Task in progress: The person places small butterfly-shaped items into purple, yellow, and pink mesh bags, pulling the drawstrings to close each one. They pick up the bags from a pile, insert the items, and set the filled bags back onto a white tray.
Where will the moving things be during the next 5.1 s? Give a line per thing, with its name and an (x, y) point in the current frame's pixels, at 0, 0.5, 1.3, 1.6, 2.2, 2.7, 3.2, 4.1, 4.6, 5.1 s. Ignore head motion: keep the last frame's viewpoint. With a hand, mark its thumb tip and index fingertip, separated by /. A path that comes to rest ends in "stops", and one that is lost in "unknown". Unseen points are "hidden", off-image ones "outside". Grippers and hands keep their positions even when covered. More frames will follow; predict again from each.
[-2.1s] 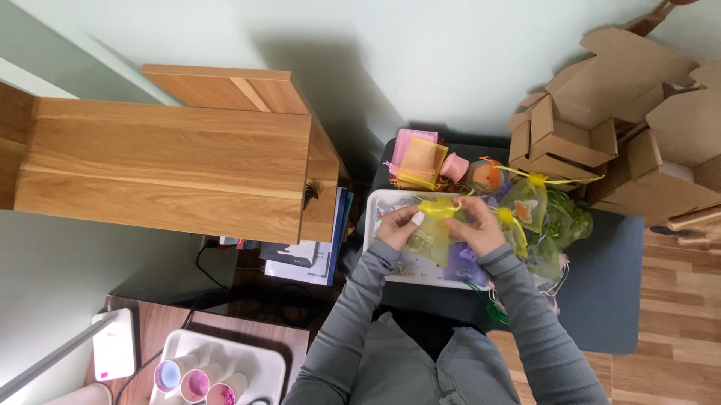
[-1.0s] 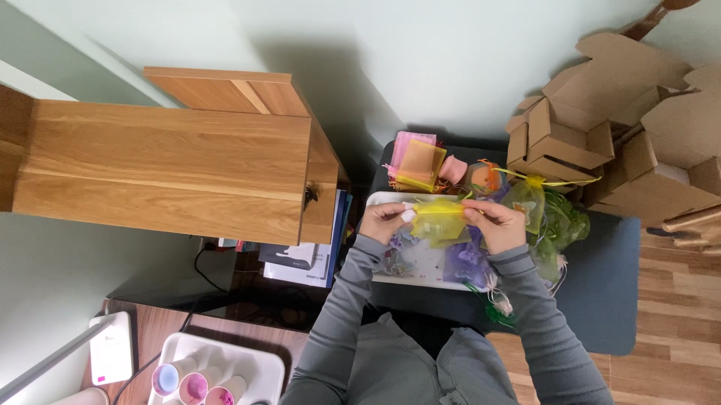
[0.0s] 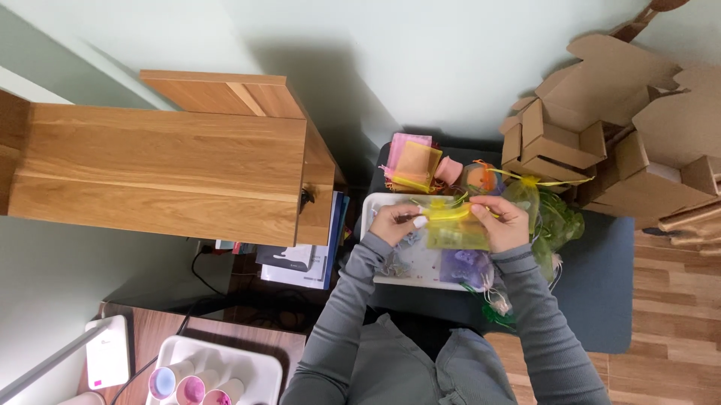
yellow mesh drawstring bag: (454, 228) (443, 222) (442, 236) (451, 244) (445, 261) (440, 265) stops
yellow mesh drawstring bag: (417, 165) (417, 165) (417, 165) (417, 165) (417, 165) (417, 165) (415, 159) (429, 200) (425, 216) (419, 227)
left hand: (422, 221)/(423, 213) (400, 208)/(394, 187) (434, 219)/(430, 202) (415, 212)/(408, 198) (410, 222)/(403, 212) (402, 206)/(396, 194) (399, 196)/(393, 184) (416, 211)/(415, 212) (419, 225)/(404, 206) (420, 259)/(419, 202)
right hand: (474, 208)/(473, 199) (493, 209)/(492, 200) (433, 244)/(434, 231) (450, 239)/(459, 224) (448, 251)/(450, 240) (430, 203)/(432, 193) (418, 182)/(421, 182) (428, 217)/(436, 217) (445, 231)/(429, 226) (424, 244)/(424, 216)

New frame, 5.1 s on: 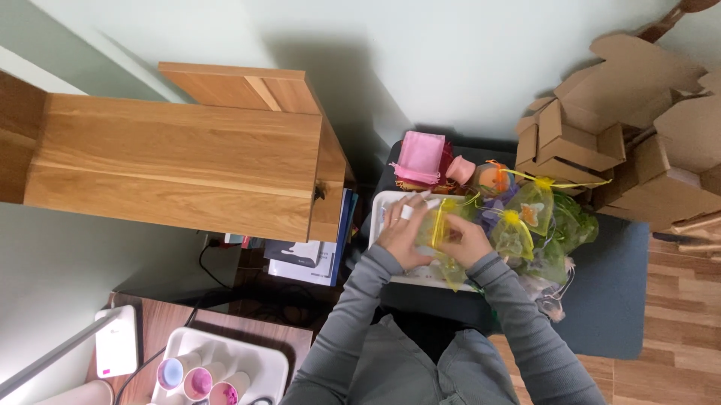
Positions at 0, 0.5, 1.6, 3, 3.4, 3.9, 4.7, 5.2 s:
yellow mesh drawstring bag: (434, 227) (402, 223) (408, 224) (428, 224) (430, 225) (439, 223) (430, 227) (435, 232)
blue butterfly ornament: hidden hidden (434, 218) (424, 222) hidden hidden hidden (427, 241)
left hand: (432, 259)/(434, 202) (415, 240)/(397, 207) (418, 241)/(402, 207) (435, 229)/(425, 204) (432, 223)/(422, 201) (431, 228)/(431, 213) (429, 227)/(418, 219) (405, 218)/(407, 218)
right hand: (436, 243)/(437, 216) (442, 219)/(442, 207) (431, 230)/(437, 209) (445, 222)/(446, 214) (444, 227)/(448, 214) (459, 215)/(455, 208) (449, 222)/(446, 209) (472, 224)/(470, 207)

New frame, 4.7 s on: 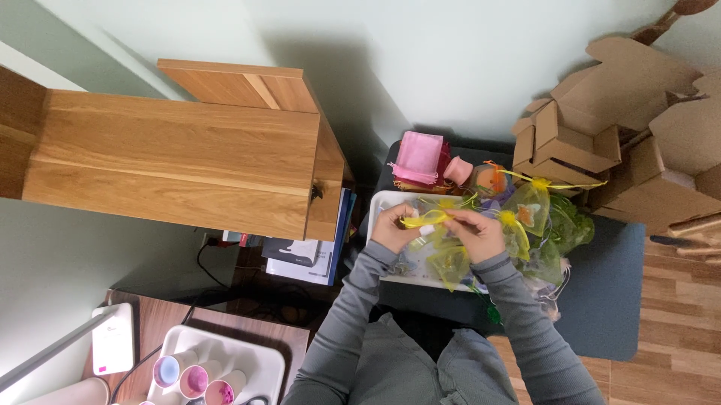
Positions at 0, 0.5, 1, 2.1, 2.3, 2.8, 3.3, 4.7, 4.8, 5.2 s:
yellow mesh drawstring bag: (429, 230) (435, 234) (441, 237) (462, 209) stops
blue butterfly ornament: hidden (427, 243) (429, 245) (450, 228) hidden hidden hidden hidden hidden hidden
pink mesh drawstring bag: (418, 158) (418, 158) (418, 158) (418, 158) (418, 158) (418, 158) (420, 159) (440, 201) (434, 209) (425, 224)
left hand: (428, 229)/(418, 221) (405, 221)/(406, 220) (423, 219)/(428, 214) (404, 216)/(401, 207) (403, 210)/(397, 196) (402, 188)/(397, 173) (404, 190)/(396, 178) (421, 218)/(422, 216) (413, 218)/(413, 219) (419, 223)/(412, 226)
right hand: (448, 225)/(445, 212) (471, 226)/(469, 209) (495, 239)/(494, 232) (462, 214)/(458, 199) (439, 199)/(438, 189) (420, 179)/(422, 178) (422, 186)/(427, 186) (436, 220)/(434, 216) (442, 217)/(439, 216) (438, 229)/(429, 222)

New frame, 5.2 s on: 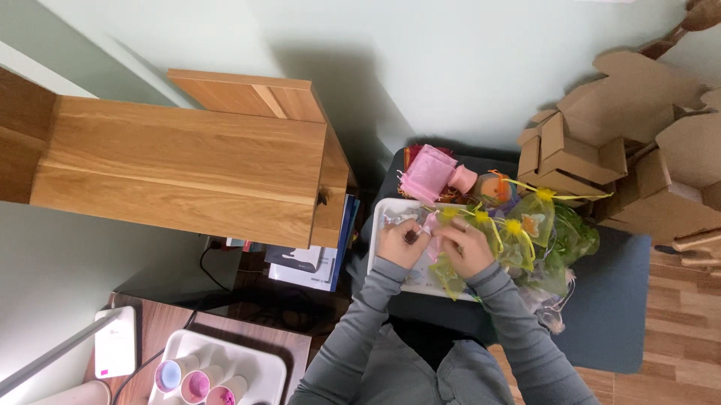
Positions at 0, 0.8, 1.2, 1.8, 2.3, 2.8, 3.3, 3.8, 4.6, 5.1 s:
pink mesh drawstring bag: (433, 234) (423, 243) (395, 232) (390, 230) (399, 228) (416, 228) (419, 229) (423, 231) (429, 235) (432, 233)
pale blue and purple butterfly ornament: hidden hidden hidden (425, 224) (438, 222) (443, 226) (449, 231) (447, 233) (454, 220) (449, 224)
left hand: (426, 233)/(419, 235) (432, 269)/(424, 220) (404, 249)/(387, 216) (400, 246)/(383, 213) (407, 246)/(390, 211) (421, 248)/(408, 212) (424, 248)/(411, 212) (428, 250)/(416, 212) (432, 252)/(425, 217) (438, 251)/(427, 212)
right hand: (445, 239)/(437, 232) (428, 254)/(423, 236) (431, 238)/(430, 224) (423, 232)/(429, 208) (434, 234)/(445, 215) (445, 239)/(452, 216) (447, 240)/(458, 212) (449, 245)/(449, 223) (455, 233)/(462, 214) (453, 241)/(462, 220)

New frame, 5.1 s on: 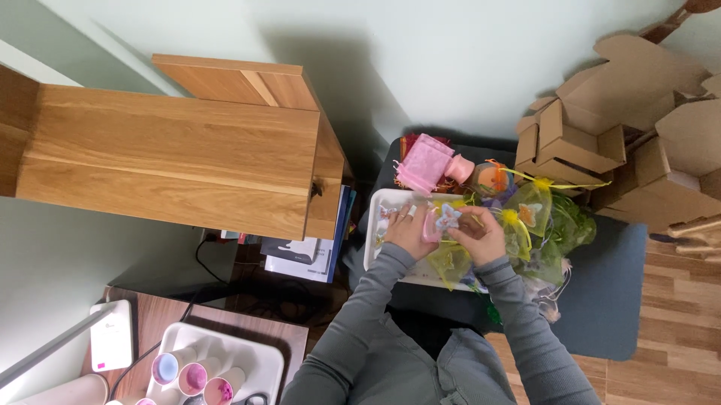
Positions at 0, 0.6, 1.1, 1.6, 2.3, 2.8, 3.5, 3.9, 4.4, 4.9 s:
pink mesh drawstring bag: (430, 226) (431, 231) (431, 232) (427, 236) (425, 229) (424, 224) (422, 228) (437, 228) (452, 221) (451, 222)
pale blue and purple butterfly ornament: (447, 217) (434, 230) (430, 232) hidden hidden (415, 244) (416, 239) (431, 234) (448, 228) (447, 228)
left hand: (436, 243)/(425, 205) (441, 244)/(427, 204) (446, 246)/(431, 199) (425, 221)/(423, 217) (419, 208)/(418, 208) (409, 202)/(409, 205) (408, 199)/(411, 200) (427, 202)/(429, 203) (409, 208)/(402, 198) (406, 207)/(398, 198)
right hand: (451, 233)/(460, 212) (439, 241)/(439, 217) (445, 232)/(439, 211) (443, 234)/(442, 225) (447, 234)/(442, 225) (451, 227)/(454, 213) (474, 224)/(471, 208) (436, 231)/(435, 222) (454, 212)/(461, 197) (461, 213)/(464, 196)

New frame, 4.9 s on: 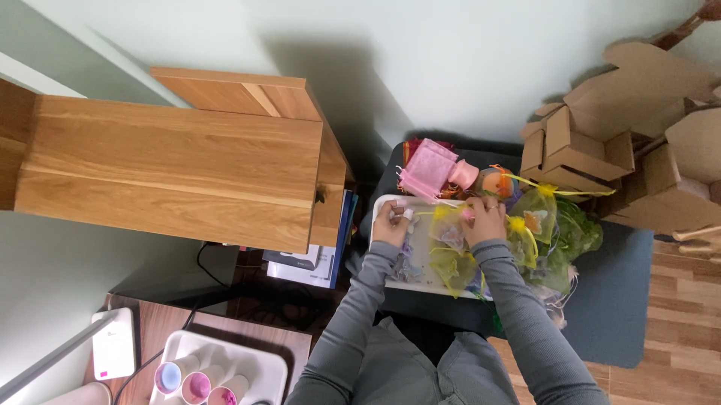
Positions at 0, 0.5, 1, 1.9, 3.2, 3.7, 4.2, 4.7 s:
pink mesh drawstring bag: (455, 227) hidden hidden hidden (454, 210) (454, 210) (454, 210) hidden
pink mesh drawstring bag: (428, 169) (428, 169) (427, 162) (432, 207) (388, 246) (376, 241) (376, 236) (397, 233)
light blue butterfly ornament: hidden hidden hidden hidden hidden hidden (415, 222) (439, 213)
left hand: (410, 212)/(401, 204) (400, 207)/(399, 194) (400, 197)/(399, 190) (420, 220)/(415, 221) (400, 260)/(382, 226) (387, 253)/(363, 219) (388, 248)/(365, 213) (408, 247)/(387, 209)
right hand: (465, 219)/(468, 201) (423, 206)/(429, 194) (430, 189)/(433, 187) (451, 218)/(454, 214) (422, 236)/(419, 226) (412, 225)/(398, 213) (414, 228)/(407, 212) (447, 219)/(440, 200)

